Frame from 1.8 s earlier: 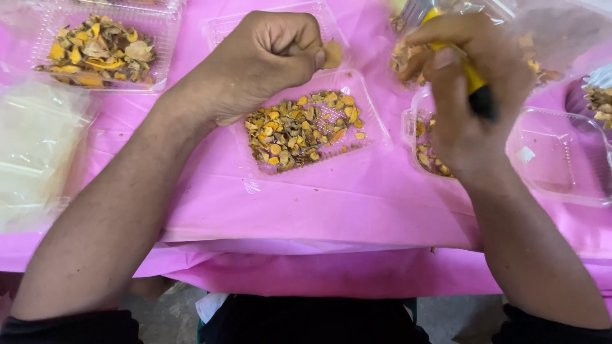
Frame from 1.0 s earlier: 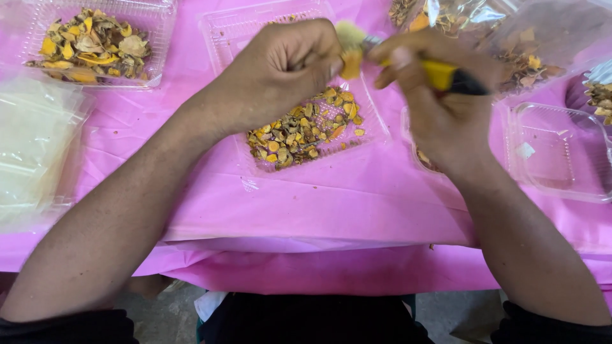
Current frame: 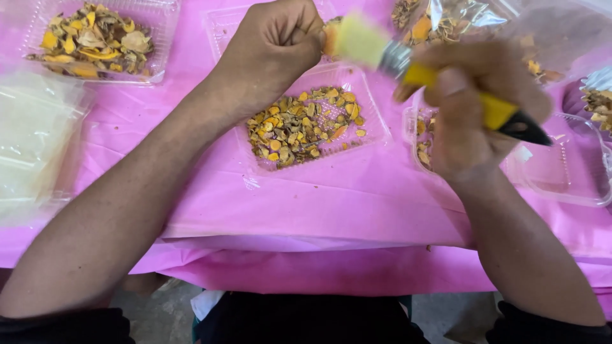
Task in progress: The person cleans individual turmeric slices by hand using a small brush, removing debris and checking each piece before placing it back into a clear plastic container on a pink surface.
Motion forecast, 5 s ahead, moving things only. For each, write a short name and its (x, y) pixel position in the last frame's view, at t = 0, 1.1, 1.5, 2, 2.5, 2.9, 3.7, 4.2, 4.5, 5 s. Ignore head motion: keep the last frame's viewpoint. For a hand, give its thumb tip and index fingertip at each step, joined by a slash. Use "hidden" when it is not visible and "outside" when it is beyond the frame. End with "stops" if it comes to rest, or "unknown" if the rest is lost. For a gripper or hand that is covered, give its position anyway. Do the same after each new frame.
yellow-handled brush: (435, 79) (541, 40) (450, 64) (405, 73) (401, 76) (435, 69) (441, 82) (450, 71) (460, 74) (415, 70)
broad round turmeric slice: (330, 40) (471, 80) hidden hidden hidden hidden hidden hidden hidden hidden
small narrow turmeric slice: hidden hidden hidden (359, 93) (361, 83) (347, 74) (344, 66) (341, 59) (339, 51) (369, 85)
left hand: (309, 47)/(303, 55) (334, 110)/(318, 109) (360, 123)/(340, 120) (352, 98)/(339, 111) (359, 87)/(326, 104) (329, 81)/(330, 93) (322, 73)/(295, 74) (332, 46)/(321, 82) (332, 43)/(309, 76) (362, 81)/(353, 111)
right hand: (437, 77)/(413, 66) (481, 51)/(479, 44) (433, 69)/(417, 77) (376, 91)/(375, 85) (364, 83)/(370, 85) (412, 69)/(394, 60) (451, 70)/(420, 55) (460, 73)/(435, 44) (459, 68)/(432, 54) (390, 74)/(382, 59)

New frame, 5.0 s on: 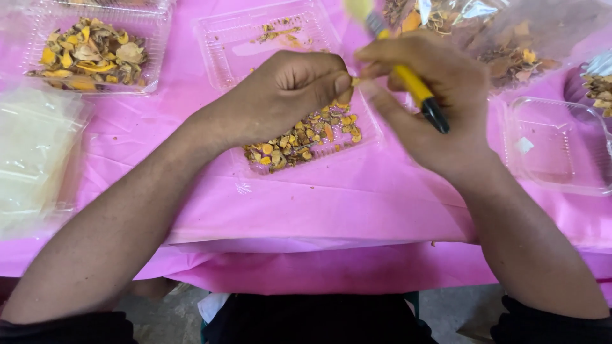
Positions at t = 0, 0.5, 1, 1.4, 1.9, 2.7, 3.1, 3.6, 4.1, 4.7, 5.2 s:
yellow-handled brush: (399, 65) (588, 15) (338, 92) (344, 86) (327, 97) (324, 94) (357, 78) (389, 67) (411, 86) (408, 76) (380, 98)
elongated yellow turmeric slice: hidden hidden hidden hidden hidden hidden (324, 112) (323, 87) (305, 75) (312, 69) (316, 80)
left hand: (347, 79)/(341, 109) (292, 139)/(277, 123) (289, 117)/(283, 127) (277, 126)/(270, 124) (277, 131)/(270, 137) (284, 132)/(271, 136) (306, 121)/(313, 123) (299, 97)/(299, 110) (285, 84)/(281, 95) (277, 84)/(273, 93) (286, 85)/(274, 93)
right hand: (373, 70)/(365, 55) (542, 7)/(515, 13) (348, 119)/(313, 102) (332, 108)/(320, 103) (322, 142)/(302, 126) (320, 141)/(310, 128) (326, 106)/(333, 107) (373, 63)/(363, 68) (414, 71)/(387, 68) (403, 67)/(383, 66) (379, 82)/(364, 86)

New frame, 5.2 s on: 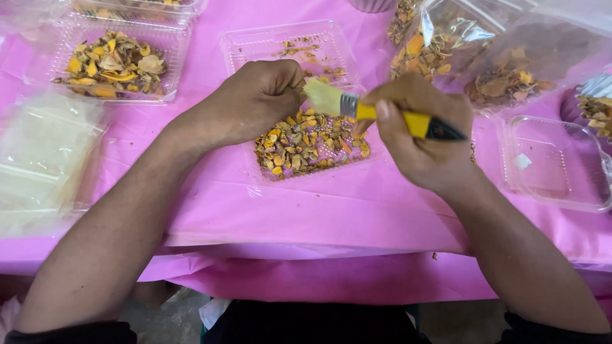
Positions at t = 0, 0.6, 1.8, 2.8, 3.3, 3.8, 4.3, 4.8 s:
yellow-handled brush: (384, 114) (359, 98) (365, 95) (361, 97) (372, 96) (425, 89) (370, 117) (396, 94)
elongated yellow turmeric slice: (325, 95) (331, 111) (343, 107) hidden hidden hidden hidden hidden
elongated yellow turmeric slice: hidden hidden hidden hidden (338, 115) (321, 90) (320, 86) (320, 82)
left hand: (296, 99)/(284, 106) (324, 111)/(308, 128) (333, 107)/(335, 126) (292, 130)/(290, 138) (331, 113)/(316, 124) (299, 91)/(280, 96) (294, 80)/(277, 88) (294, 89)/(283, 95)
right hand: (384, 99)/(370, 102) (344, 115)/(334, 106) (345, 113)/(346, 107) (353, 113)/(339, 109) (341, 110)/(344, 113) (445, 102)/(403, 69) (374, 122)/(351, 107) (384, 98)/(367, 94)

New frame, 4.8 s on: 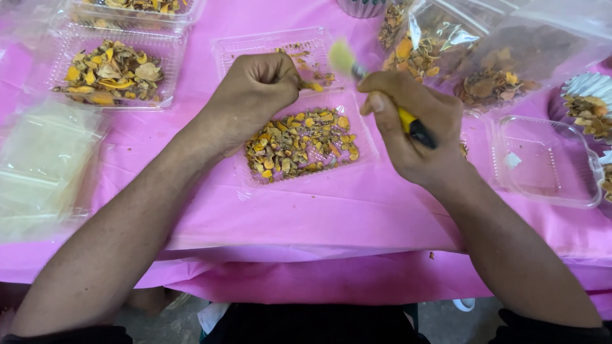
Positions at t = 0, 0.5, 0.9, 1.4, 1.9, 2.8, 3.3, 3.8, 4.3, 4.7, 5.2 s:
yellow-handled brush: (384, 96) (363, 93) (379, 108) (398, 94) (362, 104) (370, 95) (375, 90) (363, 108) (378, 91) (415, 86) (391, 103)
clear clamshell container of small turmeric slices: (288, 105) (288, 105) (288, 105) (288, 105) (288, 105) (290, 97) (299, 104) (311, 112) stops
elongated yellow turmeric slice: (313, 86) (331, 107) (323, 94) (313, 78) (335, 118) hidden hidden hidden hidden hidden hidden
thin turmeric sliver: hidden hidden hidden hidden hidden hidden hidden (342, 125) (347, 103) (324, 91) (311, 72)
left hand: (288, 93)/(277, 99) (325, 110)/(313, 117) (297, 74)/(288, 87) (300, 80)/(298, 87) (329, 117)/(329, 128) (329, 114)/(320, 120) (320, 137)/(315, 143) (339, 129)/(338, 132) (335, 106)/(331, 112) (310, 88)/(290, 101) (304, 80)/(294, 94)
right hand: (373, 100)/(357, 96) (336, 108)/(335, 109) (378, 109)/(359, 101) (383, 98)/(362, 96) (337, 122)/(340, 115) (535, 43)/(513, 37) (367, 100)/(356, 98) (342, 127)/(345, 118) (357, 105)/(356, 103) (399, 85)/(406, 61) (382, 101)/(366, 97)

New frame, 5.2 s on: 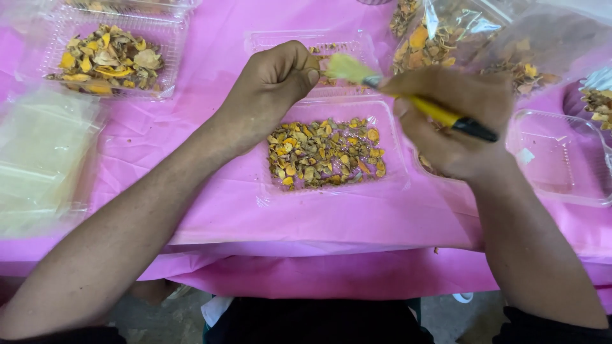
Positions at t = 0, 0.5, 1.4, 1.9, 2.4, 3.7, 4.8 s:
yellow-handled brush: (411, 97) (442, 86) (385, 95) (560, 54) (379, 107) (429, 102) (426, 131)
thin turmeric sliver: (323, 63) (318, 59) (355, 107) hidden hidden hidden hidden
left hand: (315, 72)/(305, 86) (315, 66)/(300, 88) (351, 106)/(346, 124) (284, 145)/(273, 151) (294, 141)/(294, 146) (327, 91)/(299, 104) (320, 84)/(292, 98)
right hand: (401, 95)/(384, 91) (436, 79)/(432, 62) (359, 106)/(363, 102) (519, 39)/(504, 35) (368, 117)/(360, 119) (425, 100)/(426, 69) (425, 112)/(402, 111)

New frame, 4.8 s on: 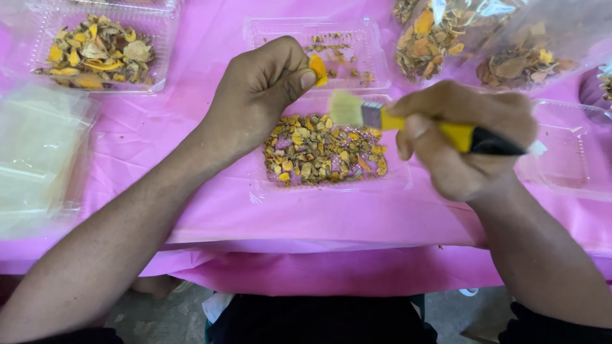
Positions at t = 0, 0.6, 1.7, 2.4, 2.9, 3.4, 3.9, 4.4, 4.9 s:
yellow-handled brush: (426, 125) (384, 91) (409, 110) (435, 91) (466, 66) (589, 292) (568, 262) (530, 210) (443, 90)
bright orange oval turmeric slice: (318, 70) (354, 96) (311, 62) (320, 65) (414, 90) hidden hidden hidden hidden
left hand: (314, 75)/(284, 91) (342, 115)/(342, 121) (312, 65)/(300, 79) (315, 73)/(319, 80) (319, 121)/(328, 115) (312, 178)/(337, 159) (314, 154)/(304, 158) (298, 155)/(285, 160) (329, 136)/(315, 134)
right hand: (424, 105)/(400, 104) (359, 105)/(360, 96) (404, 109)/(390, 86) (415, 91)/(394, 84) (417, 70)/(425, 59) (560, 265)/(554, 262) (567, 302)/(568, 305) (547, 296)/(554, 303) (383, 146)/(380, 143)

